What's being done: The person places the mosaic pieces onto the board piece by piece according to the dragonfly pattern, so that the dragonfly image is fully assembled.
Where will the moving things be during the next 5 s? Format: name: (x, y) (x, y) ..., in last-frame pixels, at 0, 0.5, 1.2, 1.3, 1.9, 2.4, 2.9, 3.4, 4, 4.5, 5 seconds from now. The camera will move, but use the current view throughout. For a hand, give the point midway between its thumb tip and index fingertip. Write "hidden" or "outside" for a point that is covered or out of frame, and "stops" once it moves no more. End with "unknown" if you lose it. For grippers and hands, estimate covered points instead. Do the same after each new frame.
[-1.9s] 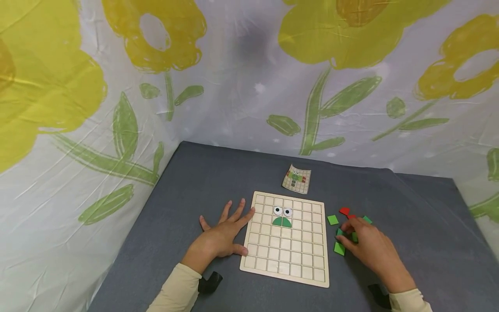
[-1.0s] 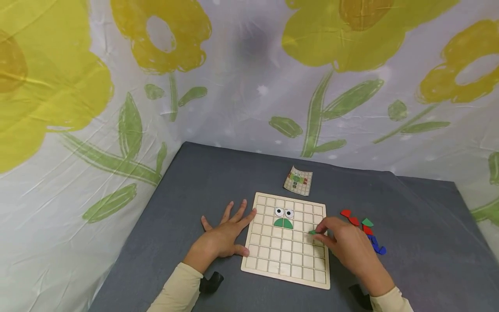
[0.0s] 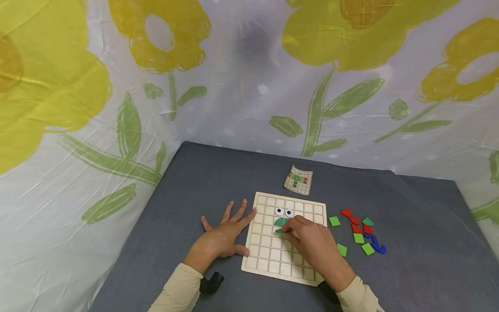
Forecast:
right hand: (277, 233) (273, 235) (273, 235) (274, 235) (271, 235) (272, 232) (289, 224) (316, 216) (353, 211) (358, 220) (357, 221)

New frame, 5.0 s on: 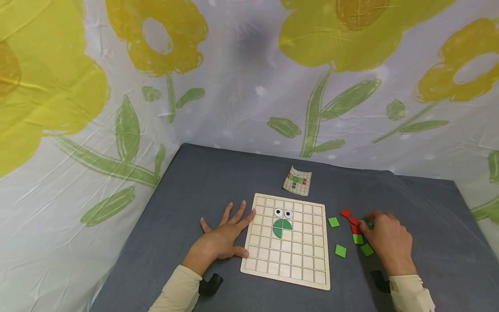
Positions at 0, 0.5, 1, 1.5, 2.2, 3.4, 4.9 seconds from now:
dark green quarter-circle tile: (369, 223) (359, 215) (334, 216) (311, 224) (291, 232) (284, 233) (286, 234)
right hand: (356, 221) (350, 216) (324, 217) (303, 223) (284, 234) (279, 236) (300, 225)

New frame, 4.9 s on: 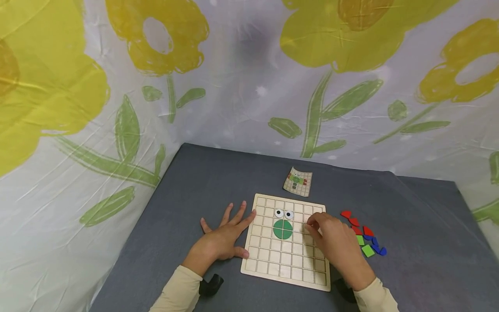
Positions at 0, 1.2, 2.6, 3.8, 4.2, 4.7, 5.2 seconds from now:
light green square tile: hidden (334, 223) (311, 214) (274, 219) (271, 220) stops
right hand: (300, 226) (327, 222) (306, 217) (270, 219) (267, 220) stops

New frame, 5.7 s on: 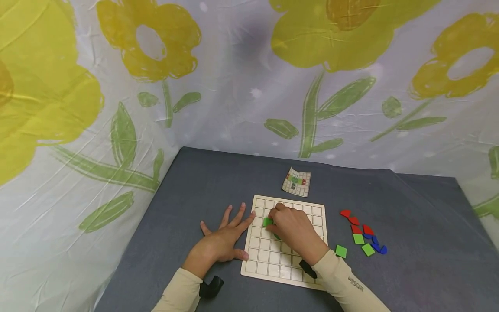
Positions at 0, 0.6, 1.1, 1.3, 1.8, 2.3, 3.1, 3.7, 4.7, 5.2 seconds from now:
red quarter-circle tile: (345, 213) (345, 213) (345, 213) (345, 213) (345, 213) (345, 213) (345, 213) (345, 213) (320, 207) (310, 206)
right hand: (263, 225) (262, 225) (270, 218) (276, 214) (297, 208) (320, 207) (338, 212) (337, 214) (313, 209) (304, 208)

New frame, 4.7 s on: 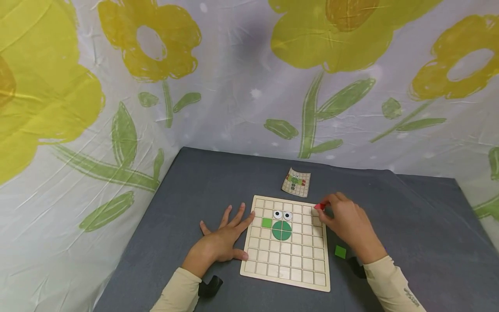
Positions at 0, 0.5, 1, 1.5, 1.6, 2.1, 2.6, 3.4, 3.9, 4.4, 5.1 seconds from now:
red quarter-circle tile: (320, 207) (310, 206) (299, 206) (292, 207) (290, 207) (281, 210) (273, 213) (261, 218) (256, 221) stops
right hand: (313, 209) (304, 208) (294, 208) (285, 208) (284, 209) (276, 212) (267, 215) (256, 219) stops

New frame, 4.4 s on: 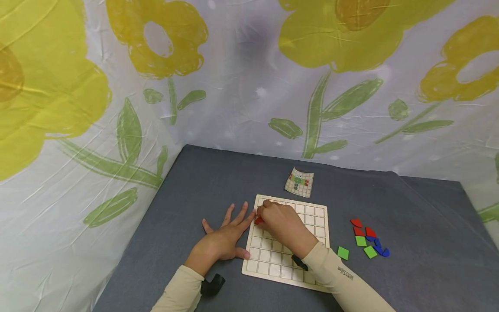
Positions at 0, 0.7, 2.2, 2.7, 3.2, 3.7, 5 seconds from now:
light green square tile: (343, 253) (343, 253) (343, 253) (343, 253) (343, 253) (344, 252) (315, 227)
right hand: (254, 221) (256, 220) (313, 219) (333, 225) (336, 240) (334, 251) (309, 227)

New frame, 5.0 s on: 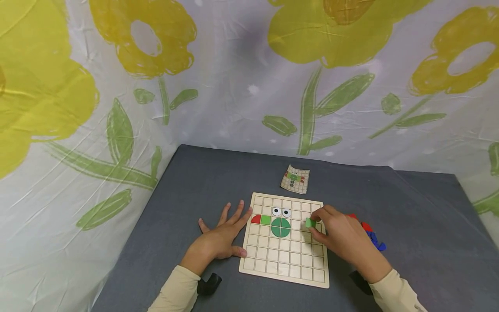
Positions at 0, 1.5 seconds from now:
light green square tile: (310, 224) (268, 223)
right hand: (305, 224) (262, 223)

